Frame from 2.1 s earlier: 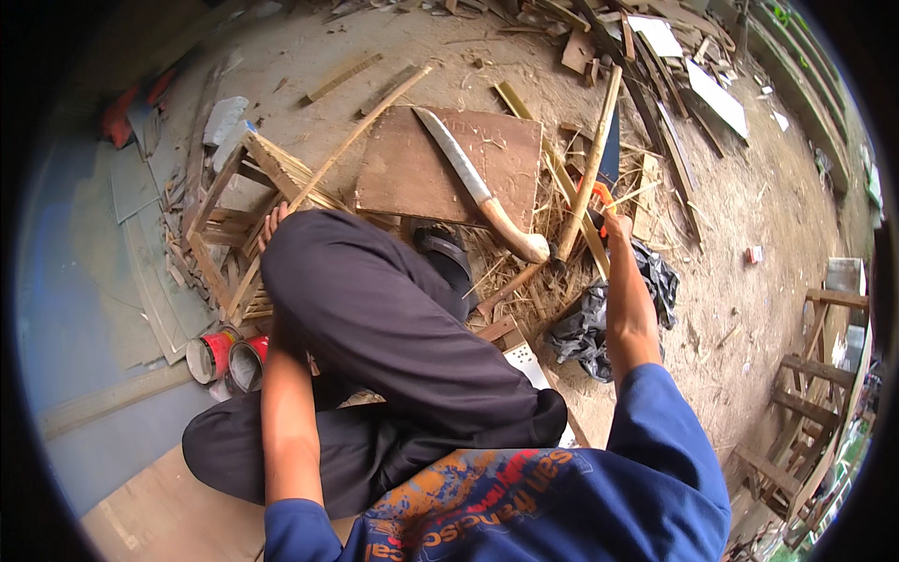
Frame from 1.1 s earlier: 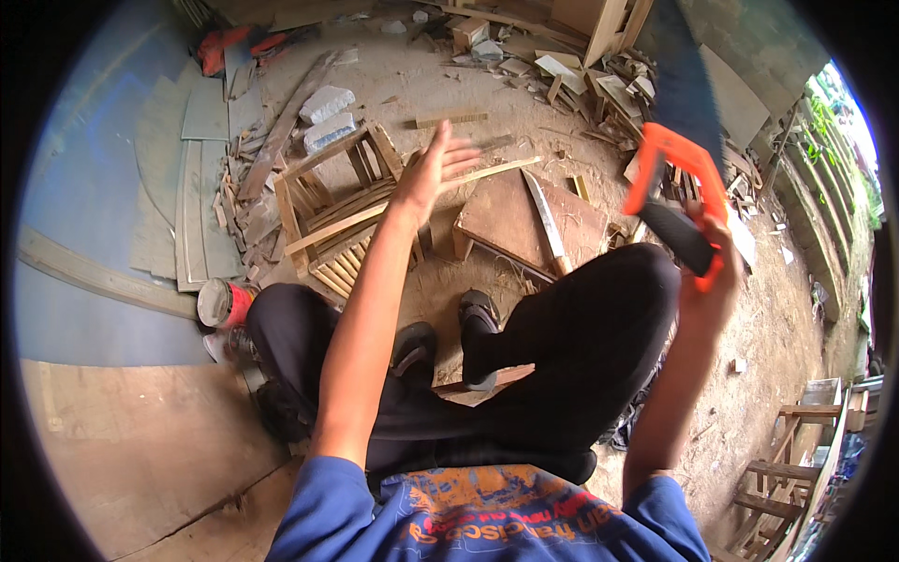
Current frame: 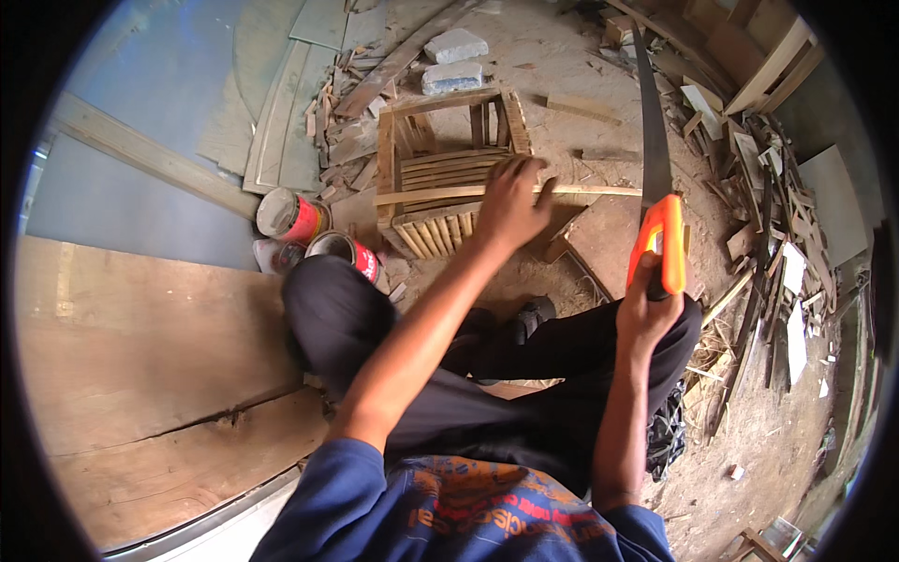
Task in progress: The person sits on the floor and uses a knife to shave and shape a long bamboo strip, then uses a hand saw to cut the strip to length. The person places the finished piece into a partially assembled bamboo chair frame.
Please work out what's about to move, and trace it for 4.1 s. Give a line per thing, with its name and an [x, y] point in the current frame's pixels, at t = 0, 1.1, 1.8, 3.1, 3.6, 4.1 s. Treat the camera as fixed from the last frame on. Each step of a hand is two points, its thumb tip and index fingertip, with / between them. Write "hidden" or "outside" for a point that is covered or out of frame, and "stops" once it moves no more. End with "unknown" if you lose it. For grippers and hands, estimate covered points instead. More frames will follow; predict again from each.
hand saw with orange handle: [657, 183] [597, 212] [571, 223] [553, 243] [558, 257] [566, 250]
long bamboo strip: [508, 190] [522, 194] [534, 194] [532, 203] [533, 192] [534, 192]
left hand: [555, 181]/[544, 162] [505, 200]/[504, 191] [527, 200]/[502, 198] [524, 204]/[493, 209] [514, 191]/[505, 197] [511, 183]/[502, 197]
right hand: [646, 253]/[646, 249] [607, 265]/[600, 269] [576, 286]/[577, 288] [556, 299]/[556, 313] [557, 317]/[562, 333] [569, 304]/[571, 327]

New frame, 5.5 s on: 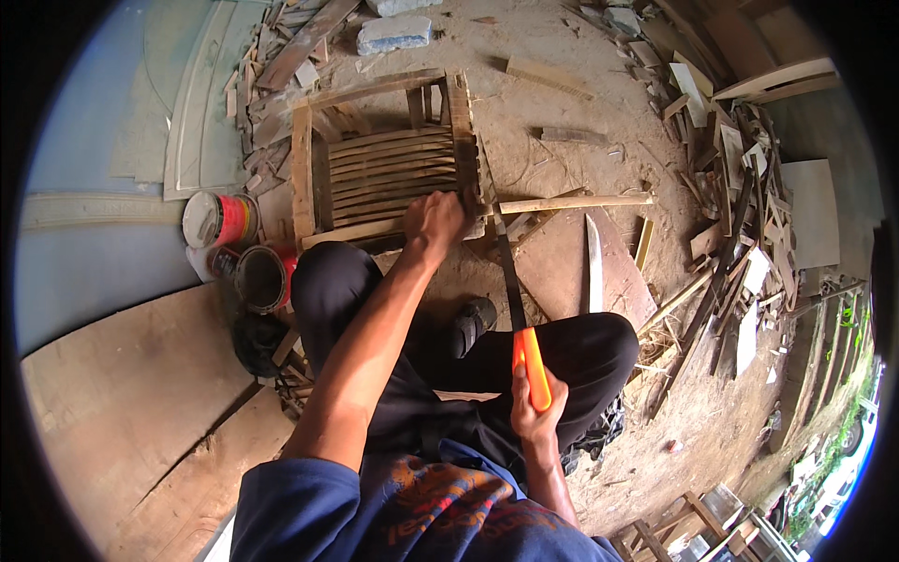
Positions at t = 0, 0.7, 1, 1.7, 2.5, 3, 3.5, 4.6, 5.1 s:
hand saw with orange handle: [514, 295] [511, 284] [507, 280] [510, 303] [506, 253] [507, 272] [506, 280] [503, 262] [502, 269]
left hand: [462, 193]/[453, 210] [473, 191]/[457, 213] [470, 192]/[456, 219] [467, 192]/[450, 216] [471, 188]/[454, 207] [477, 227]/[446, 209] [470, 239]/[446, 226] stops
right hand: [519, 364]/[518, 379] [514, 356]/[511, 367] [508, 353]/[508, 364] [516, 384]/[511, 391] [509, 320]/[505, 337] [503, 329]/[501, 349] [501, 341]/[498, 360] [499, 331]/[498, 350] [496, 340]/[495, 357]

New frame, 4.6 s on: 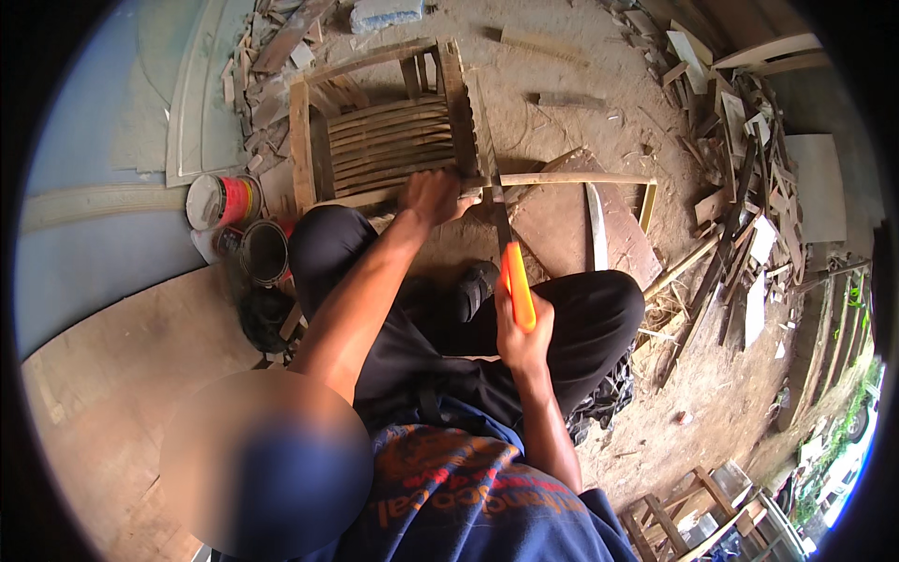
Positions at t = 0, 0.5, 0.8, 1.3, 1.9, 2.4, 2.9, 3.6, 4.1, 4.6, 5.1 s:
hand saw with orange handle: [501, 218] [501, 224] [509, 229] [502, 228] [501, 192] [500, 204] [498, 221] [508, 259] [513, 284] [546, 267] [535, 281]
left hand: [479, 200]/[446, 191] [474, 198]/[447, 189] [477, 204]/[449, 198] [480, 202]/[448, 192] [480, 200]/[447, 192] [477, 202]/[448, 199] [481, 200]/[450, 195] [479, 204]/[447, 196] [477, 206]/[449, 193] [466, 200]/[431, 177] [471, 198]/[444, 171]
right hand: [500, 287]/[500, 306] [497, 295]/[497, 314] [513, 304]/[504, 315] [502, 299]/[498, 316] [499, 265]/[498, 285] [498, 266]/[499, 289] [495, 292]/[497, 309] [510, 343]/[505, 355] [511, 358]/[509, 366] [532, 337]/[531, 355] [520, 351]/[522, 370]

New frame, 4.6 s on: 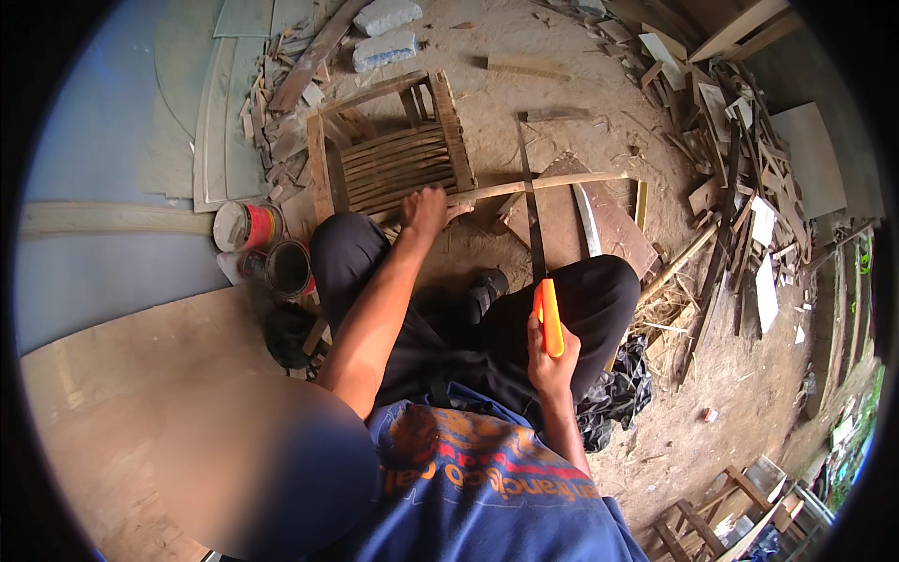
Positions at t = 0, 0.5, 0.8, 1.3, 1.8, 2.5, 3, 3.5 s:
hand saw with orange handle: [538, 253] [529, 265] [515, 273] [501, 268] [507, 282] [495, 222] [494, 225] [490, 197]
left hand: [469, 212]/[436, 195] [472, 210]/[447, 188] [473, 208]/[448, 195] [471, 208]/[450, 195] [472, 205]/[454, 195] [478, 210]/[465, 204] stops
right hand: [532, 318]/[534, 337] [522, 331]/[527, 351] [509, 338]/[516, 357] [500, 332]/[506, 350] [508, 346]/[511, 362] [498, 287]/[498, 302] [494, 286]/[496, 303] [492, 248]/[496, 266]

